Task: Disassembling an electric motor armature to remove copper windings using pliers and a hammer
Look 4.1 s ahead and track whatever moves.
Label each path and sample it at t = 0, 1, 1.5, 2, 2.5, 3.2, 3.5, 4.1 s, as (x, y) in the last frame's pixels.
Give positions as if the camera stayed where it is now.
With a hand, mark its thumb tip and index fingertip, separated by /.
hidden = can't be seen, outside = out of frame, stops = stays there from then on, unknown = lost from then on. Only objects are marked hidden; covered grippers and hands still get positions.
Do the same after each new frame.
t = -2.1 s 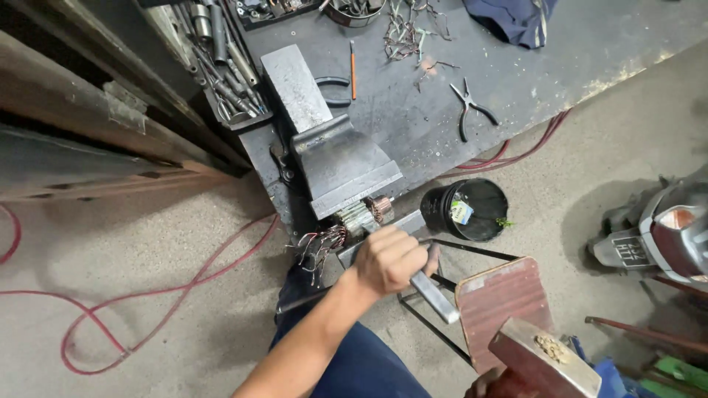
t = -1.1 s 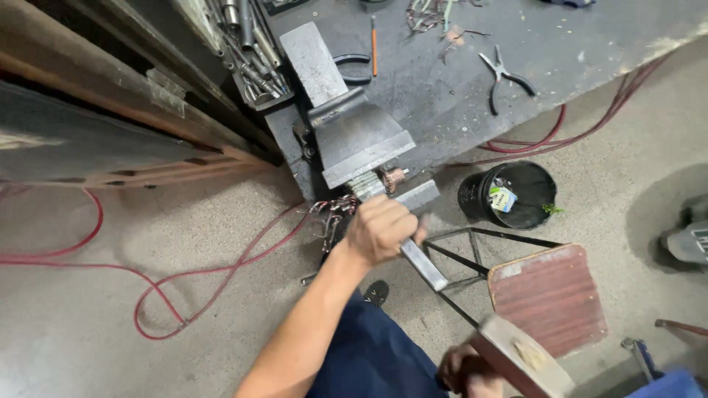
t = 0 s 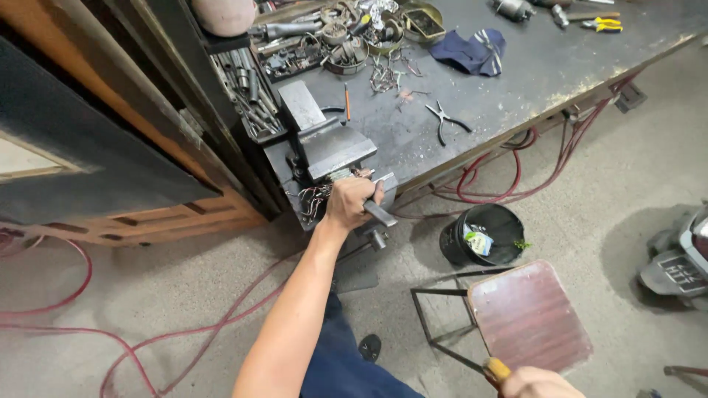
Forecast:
wooden-handled club hammer: (503, 374) (439, 303) (493, 317) (471, 298) (465, 293) (449, 248) (449, 251) (448, 255)
flat steel chisel: (371, 207) (375, 213) (376, 215) (374, 223) (379, 211) (380, 196) (381, 200) (389, 238)
left hand: (381, 183)/(364, 201) (388, 190)/(374, 208) (388, 194)/(371, 213) (384, 197)/(372, 217) (392, 192)/(378, 207) (391, 176)/(378, 197) (392, 183)/(382, 203) (405, 221)/(388, 233)
right hand: (491, 360)/(488, 369) (418, 343)/(425, 312) (437, 326)/(432, 338) (425, 326)/(432, 348) (424, 332)/(433, 345) (421, 286)/(430, 301) unknown

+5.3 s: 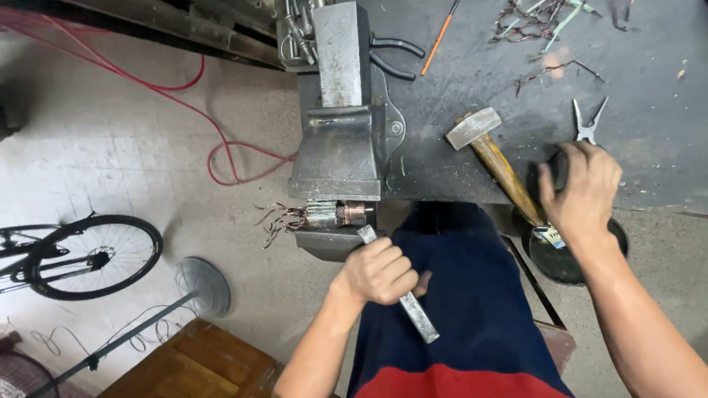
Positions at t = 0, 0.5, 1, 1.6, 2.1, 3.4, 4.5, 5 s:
flat steel chisel: (402, 287) (357, 281) (299, 274) (311, 270) (306, 275) (277, 286) (301, 254) (285, 260)
needle-nose pliers: (585, 135) (564, 121) (397, 217) (324, 248) (312, 246) (320, 261) (325, 251) (315, 254)
left hand: (430, 273)/(398, 283) (382, 263)/(357, 275) (315, 259)/(303, 262) (320, 252)/(325, 235) (312, 256)/(324, 239) (306, 267)/(312, 259) (321, 269)/(317, 259) (318, 269)/(300, 272)
right hand: (544, 168)/(565, 144) (535, 145)/(589, 115) (422, 238)/(416, 232) (345, 254)/(346, 262) (325, 256)/(339, 263) (342, 267)/(334, 264) (339, 260)/(334, 257) (324, 262)/(329, 270)

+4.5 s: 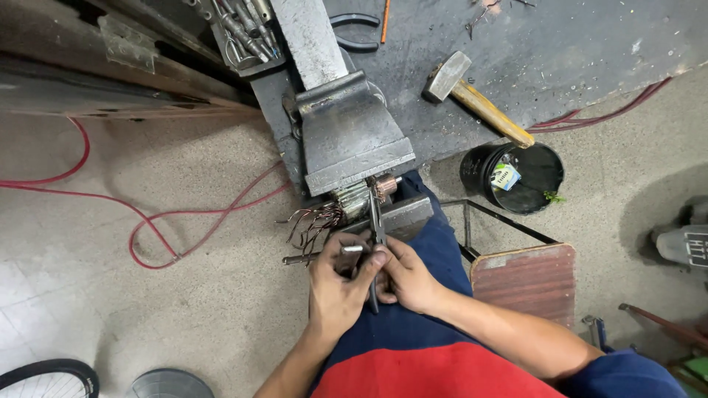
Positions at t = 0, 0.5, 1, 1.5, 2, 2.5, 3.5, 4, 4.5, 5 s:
flat steel chisel: (348, 252) (327, 269) (335, 254) (323, 261) (288, 280) (292, 309) (239, 236) (318, 270) (467, 13) (367, 199)
needle-nose pliers: (377, 234) (375, 237) (369, 232) (355, 235) (316, 263) (319, 287) (348, 291) (387, 271) (487, 261) (551, 149)
bent piece of copper wire: hidden hidden hidden hidden hidden (292, 250) (292, 211) (367, 145) (479, 48) hidden
left hand: (380, 256)/(365, 251) (370, 262)/(349, 276) (371, 247)/(354, 262) (372, 254)/(365, 246) (333, 264)/(326, 265) (340, 301)/(333, 293) (274, 218)/(272, 216) (333, 232)/(339, 216) (474, 4)/outside (388, 166)/(382, 165)
right hand: (378, 249)/(366, 251) (368, 255)/(374, 263) (369, 240)/(364, 247) (353, 268)/(359, 267) (323, 281)/(329, 281) (335, 316)/(337, 311) (355, 304)/(354, 308) (380, 288)/(368, 282) (461, 273)/(446, 275) (535, 165)/(529, 156)

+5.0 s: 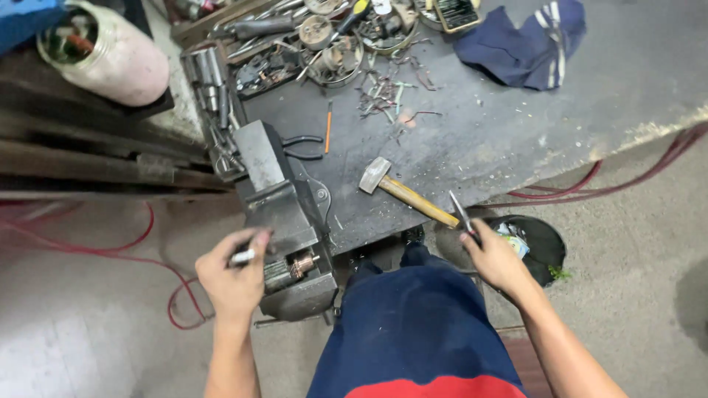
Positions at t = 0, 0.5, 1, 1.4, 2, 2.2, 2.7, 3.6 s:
wooden-handled club hammer: (402, 191) (402, 191) (398, 173) (375, 255) (324, 274) (359, 282) (382, 335) (358, 388)
flat steel chisel: (246, 256) (286, 347) (266, 319) (254, 342) (217, 369) (246, 366) (285, 314) (279, 329)
needle-nose pliers: (467, 223) (466, 133) stops
left hand: (265, 234)/(265, 232) (288, 323)/(288, 316) (277, 310)/(275, 314) (281, 342)/(254, 341) (236, 364)/(224, 367) (261, 367)/(250, 361) (309, 321)/(287, 311) (301, 313)/(283, 314)
right hand: (464, 237)/(466, 227) (403, 203)/(411, 187) (409, 195)/(422, 184) (368, 295)/(374, 298) (327, 307)/(340, 327) (357, 315)/(368, 336) (355, 381)/(375, 378) (331, 389)/(336, 389)

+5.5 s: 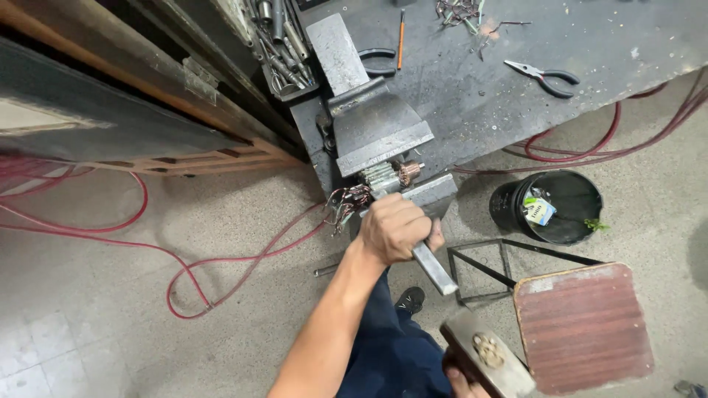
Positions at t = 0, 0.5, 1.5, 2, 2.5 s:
wooden-handled club hammer: hidden outside (473, 343) (519, 371) outside
left hand: (435, 221)/(415, 238) (431, 218)/(414, 237) (446, 221)/(419, 234) (448, 230)/(423, 231) (448, 215)/(433, 229)

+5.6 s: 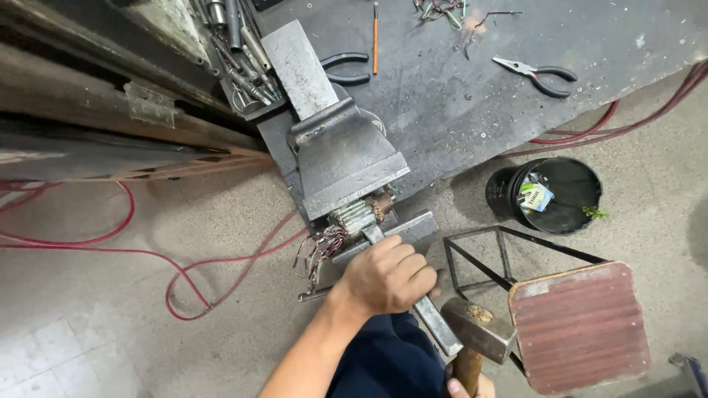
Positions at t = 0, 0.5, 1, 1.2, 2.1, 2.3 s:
wooden-handled club hammer: hidden hidden (436, 376) (431, 354) (439, 370) (470, 376)
flat steel chisel: (414, 293) (411, 286) (403, 281) (396, 285) (389, 282) (392, 299)
left hand: (435, 280)/(417, 285) (437, 276)/(412, 276) (424, 255)/(395, 264) (419, 257)/(391, 273) (411, 254)/(390, 271) (423, 297)/(392, 287)

